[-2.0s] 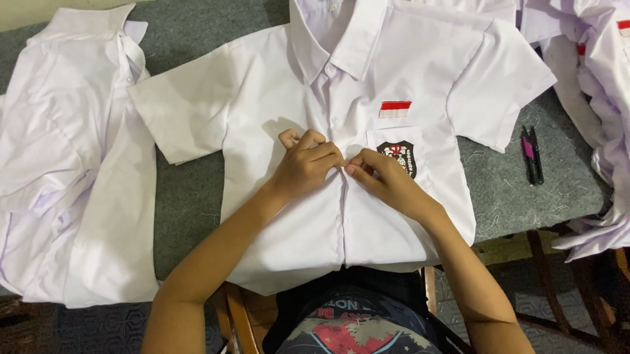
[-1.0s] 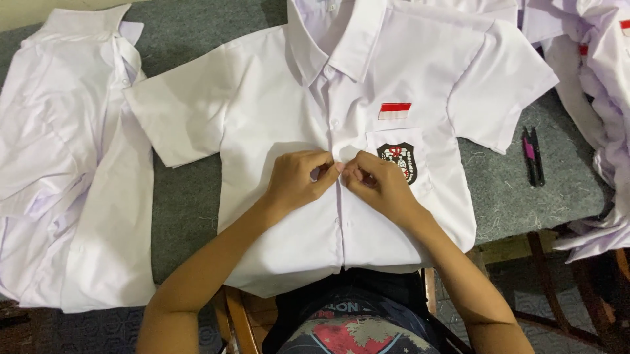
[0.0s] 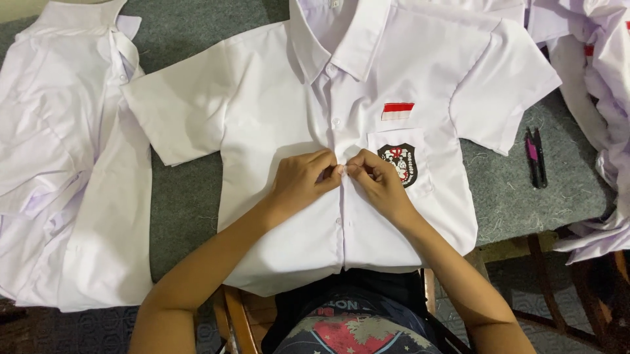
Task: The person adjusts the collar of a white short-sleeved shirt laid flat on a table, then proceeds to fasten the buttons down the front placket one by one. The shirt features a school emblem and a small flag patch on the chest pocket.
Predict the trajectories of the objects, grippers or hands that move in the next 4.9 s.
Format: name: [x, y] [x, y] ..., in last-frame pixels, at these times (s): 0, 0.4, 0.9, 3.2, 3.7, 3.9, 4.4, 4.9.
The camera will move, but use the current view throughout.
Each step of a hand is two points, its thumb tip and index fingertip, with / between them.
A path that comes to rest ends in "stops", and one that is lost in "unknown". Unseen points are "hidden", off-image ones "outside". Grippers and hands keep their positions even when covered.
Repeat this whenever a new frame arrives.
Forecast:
white short-sleeved school shirt with emblem and flag patch: [341, 148] [340, 147] [341, 150] [345, 123] [345, 128] [343, 135] [343, 144] [338, 142]
left hand: [340, 166]/[329, 174] [337, 173]/[331, 171] [285, 119]/[286, 97] outside [323, 166]/[329, 135] [326, 199]/[332, 166] [331, 282]/[342, 274] [269, 196]/[252, 156]
right hand: [349, 167]/[345, 173] [351, 171]/[344, 175] [415, 145]/[412, 141] outside [368, 168]/[364, 135] [364, 193]/[362, 160] [361, 210]/[354, 179] [324, 257]/[309, 226]

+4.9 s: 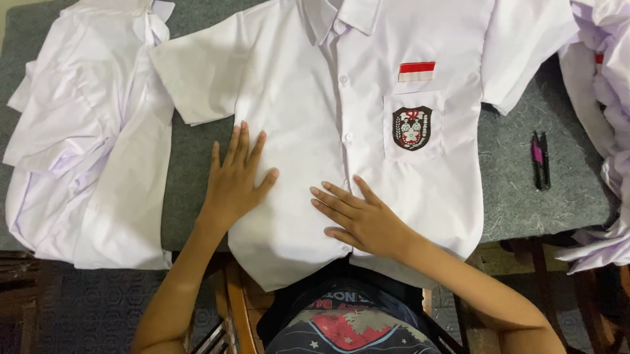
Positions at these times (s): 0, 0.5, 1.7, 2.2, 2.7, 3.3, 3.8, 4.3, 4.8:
left hand: [277, 172]/[265, 134] [338, 194]/[346, 179] [349, 179]/[346, 173] [352, 178]/[346, 174] [351, 174]/[345, 175] [351, 177]/[352, 165] [354, 179]/[349, 169] [356, 168]/[348, 169] [355, 171]/[347, 170]
right hand: [325, 233]/[313, 202] [345, 197]/[356, 179] [357, 190]/[362, 186] [358, 184]/[359, 181] [356, 185]/[360, 183] [352, 185]/[360, 181] [354, 183]/[360, 181] [356, 182]/[362, 180] [356, 184]/[368, 192]

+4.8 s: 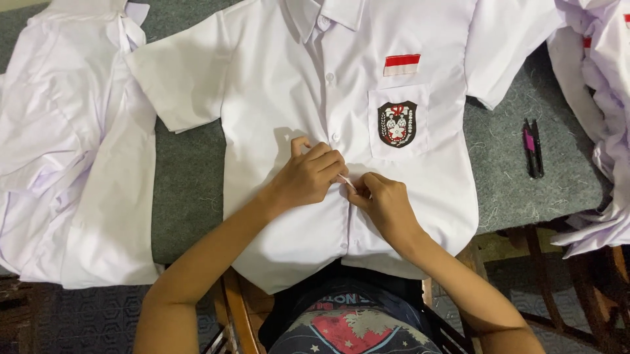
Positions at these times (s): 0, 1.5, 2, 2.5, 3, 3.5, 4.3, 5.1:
white short-sleeved school shirt with emblem and flag patch: [336, 124] [339, 123] [337, 125] [337, 125] [339, 127] [347, 134] [347, 133] [349, 95]
left hand: [347, 173]/[339, 172] [343, 189]/[331, 186] [339, 183]/[327, 187] [337, 182]/[324, 185] [247, 178]/[222, 164] [243, 208]/[218, 186] [216, 104]/[230, 104] [201, 19]/[197, 4]
right hand: [349, 186]/[361, 193] [350, 188]/[354, 190] [351, 190]/[352, 191] [356, 189]/[356, 191] [453, 146]/[482, 132] [484, 145]/[479, 135] [481, 84]/[483, 63] outside

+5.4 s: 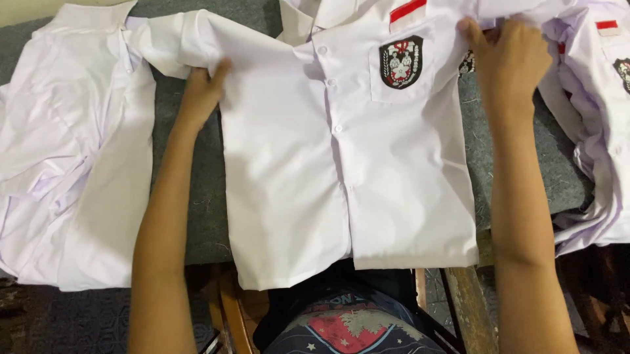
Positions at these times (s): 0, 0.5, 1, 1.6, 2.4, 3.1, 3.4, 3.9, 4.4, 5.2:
left hand: [228, 59]/[228, 67] [277, 206]/[277, 175] [313, 290]/[317, 240] [329, 262]/[345, 233] [325, 231]/[331, 216] [341, 194]/[339, 188] [344, 195]/[340, 186] [342, 190]/[342, 184] [344, 192]/[340, 187] [342, 189]/[338, 189]
right hand: [462, 21]/[493, 47] [300, 169]/[289, 155] [297, 158]/[278, 142] [356, 215]/[374, 215] [341, 209]/[358, 202] [353, 199]/[361, 193] [356, 197]/[359, 194] [354, 196]/[356, 195] [355, 194]/[354, 195] [353, 194]/[351, 192]

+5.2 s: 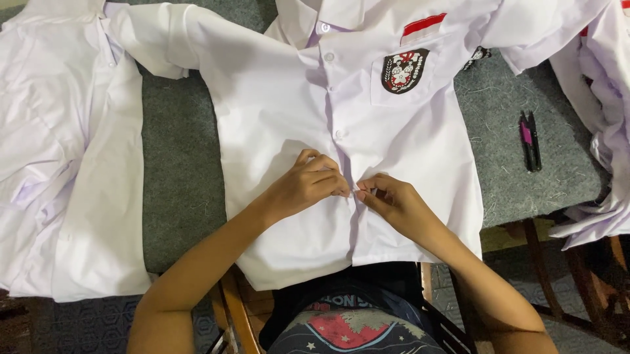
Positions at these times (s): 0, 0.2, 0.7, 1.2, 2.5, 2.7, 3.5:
left hand: [347, 191]/[343, 192] [348, 191]/[344, 192] [347, 191]/[345, 190] [350, 194]/[351, 182] [348, 187]/[344, 181] [347, 185]/[339, 185] [352, 178]/[345, 183]
right hand: [359, 196]/[356, 193] [359, 197]/[356, 192] [356, 201]/[358, 194] [352, 199]/[357, 192] [354, 197]/[365, 200] stops

